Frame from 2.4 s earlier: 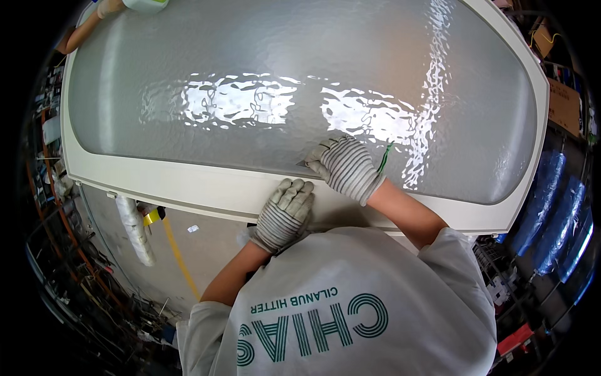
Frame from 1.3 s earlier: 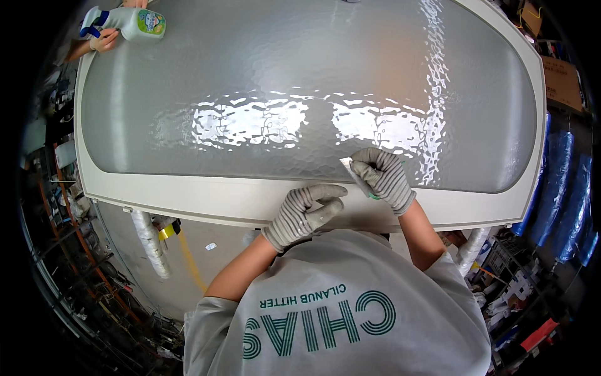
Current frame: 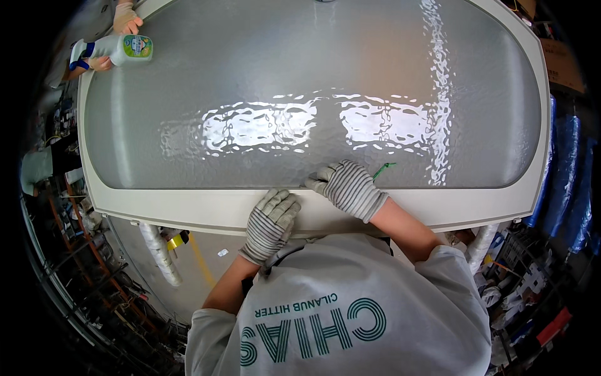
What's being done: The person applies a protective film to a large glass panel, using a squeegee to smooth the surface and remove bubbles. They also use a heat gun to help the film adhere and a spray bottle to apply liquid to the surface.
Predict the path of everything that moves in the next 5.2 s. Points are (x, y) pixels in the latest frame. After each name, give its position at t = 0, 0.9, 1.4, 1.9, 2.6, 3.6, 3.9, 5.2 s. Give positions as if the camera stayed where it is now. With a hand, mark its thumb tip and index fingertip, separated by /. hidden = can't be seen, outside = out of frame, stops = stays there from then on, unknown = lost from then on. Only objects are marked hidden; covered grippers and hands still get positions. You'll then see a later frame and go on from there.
small metal scraper blade: (308, 183) (328, 182) (313, 182) (301, 180) (355, 180) (355, 181) (381, 174) (424, 169)
left hand: (291, 218)/(297, 205) (291, 221)/(297, 208) (290, 221)/(295, 207) (289, 221)/(296, 209) (291, 219)/(297, 206) (350, 198)/(346, 195) (299, 188)/(299, 189) (292, 200)/(294, 184)
right hand: (323, 188)/(312, 181) (341, 176)/(331, 178) (329, 179)/(314, 176) (319, 174)/(303, 173) (363, 180)/(349, 177) (369, 187)/(364, 179) (394, 183)/(395, 178) (425, 181)/(426, 180)

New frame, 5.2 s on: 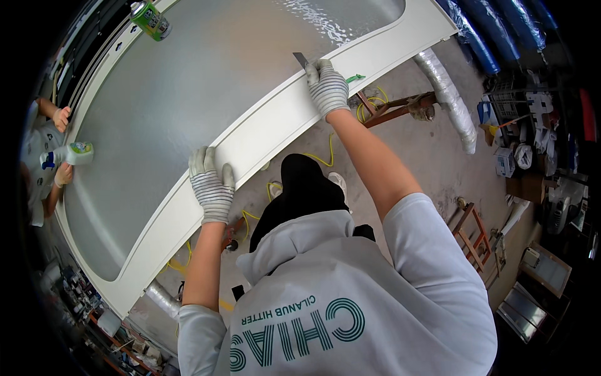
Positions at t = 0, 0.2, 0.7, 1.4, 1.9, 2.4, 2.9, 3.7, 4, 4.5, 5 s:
small metal scraper blade: (302, 61) (303, 65) (304, 96) (304, 94) (281, 20) (220, 130) (203, 165) (201, 167) (205, 159) (213, 153) (220, 148)
left hand: (224, 165)/(211, 147) (226, 167)/(211, 147) (220, 175)/(201, 158) (222, 167)/(203, 158) (294, 92)/(285, 81) (264, 146)/(254, 137) (268, 148)/(260, 141) (270, 149)/(262, 139) (269, 147)/(262, 140) (268, 155)/(259, 145) (264, 154)/(258, 144)
right hand: (309, 66)/(317, 69) (307, 67)/(313, 72) (313, 96)/(317, 101) (314, 98)/(319, 94) (289, 26)/(293, 29) (228, 120)/(223, 116) (209, 148)/(204, 161) (203, 150)/(203, 159) (208, 145)/(207, 156) (220, 134)/(218, 145) (230, 132)/(224, 142)

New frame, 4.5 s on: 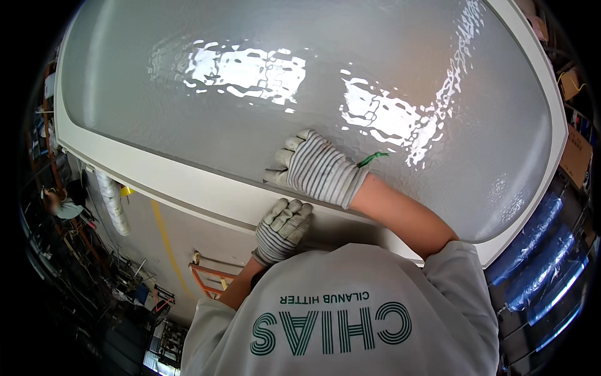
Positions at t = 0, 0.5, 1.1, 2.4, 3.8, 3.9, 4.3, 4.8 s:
small metal scraper blade: (269, 180) (278, 184) (312, 193) (332, 197) (286, 171) (284, 171) (290, 174) (286, 175)
left hand: (303, 224)/(307, 210) (301, 223)/(307, 213) (303, 224)/(309, 212) (294, 217)/(290, 199) (324, 222)/(325, 204) (325, 223)/(325, 206) stops
right hand: (293, 177)/(279, 173) (302, 188)/(288, 178) (324, 196)/(312, 185) (352, 198)/(333, 192) (308, 175)/(294, 160) (309, 177)/(295, 162) (310, 176)/(299, 168) (304, 176)/(289, 168)

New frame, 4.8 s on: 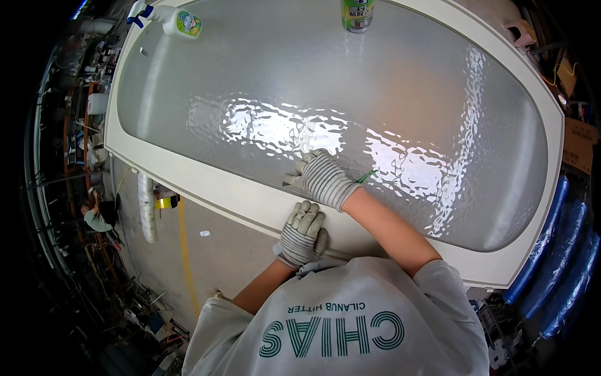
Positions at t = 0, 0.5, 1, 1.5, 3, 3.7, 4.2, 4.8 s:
small metal scraper blade: (289, 183) (297, 183) (295, 188) (317, 196) (407, 213) (403, 234) (456, 237) (394, 228)
left hand: (322, 232)/(321, 214) (322, 232)/(321, 214) (324, 233)/(322, 215) (321, 232)/(321, 215) (381, 261)/(394, 255) (384, 248)/(395, 234) (377, 241)/(389, 231) (384, 235)/(382, 227)
right hand: (303, 183)/(292, 179) (312, 184)/(301, 179) (311, 189)/(300, 183) (335, 196)/(321, 191) (419, 219)/(414, 209) (412, 245)/(406, 241) (454, 247)/(453, 245) (403, 239)/(405, 235)

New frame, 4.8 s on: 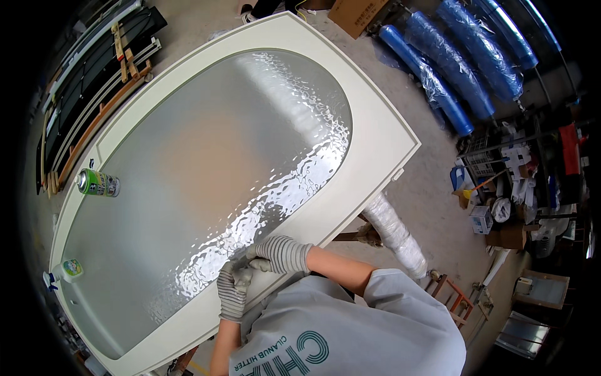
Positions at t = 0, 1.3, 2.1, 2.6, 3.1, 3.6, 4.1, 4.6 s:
small metal scraper blade: (243, 259) (233, 236) (263, 178) (239, 229) (232, 230) (239, 219) (235, 223) (236, 223)
left hand: (244, 271)/(243, 266) (229, 272)/(232, 268) (223, 279)/(222, 274) (232, 270)/(232, 265) (141, 327)/(124, 318) unknown
right hand: (252, 260)/(255, 254) (238, 241)/(245, 238) (269, 189)/(274, 192) (248, 232)/(254, 227) (243, 231)/(251, 226) (248, 222)/(256, 219) (244, 225)/(253, 221) (244, 225)/(251, 221)

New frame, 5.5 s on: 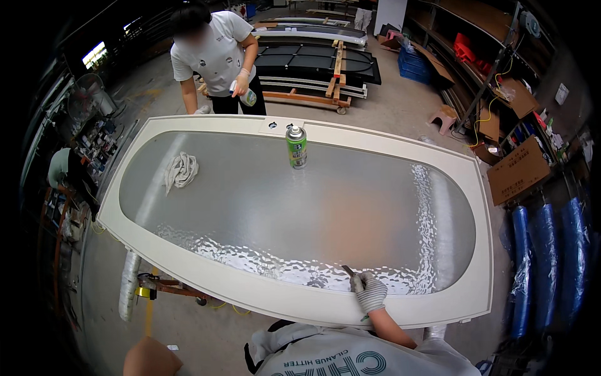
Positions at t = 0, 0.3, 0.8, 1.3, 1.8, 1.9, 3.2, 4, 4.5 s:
small metal scraper blade: (348, 272) (344, 272) (347, 274) (350, 273) (349, 281) (350, 280) (260, 277) (340, 292) (341, 289)
left hand: (215, 362)/(191, 362) (213, 357)/(196, 356) (219, 251)/(210, 239) (291, 298)/(288, 286) (290, 292)/(285, 284) (281, 288)/(275, 281) (286, 312)/(289, 300) (281, 312)/(284, 298) (280, 311)/(284, 298)
right hand: (354, 277)/(358, 280) (350, 279)/(353, 282) (354, 281)/(360, 283) (357, 280)/(364, 282) (362, 282)/(363, 281) (362, 282)/(363, 280) (270, 278)/(270, 274) (356, 289)/(341, 287) (346, 290)/(340, 288)

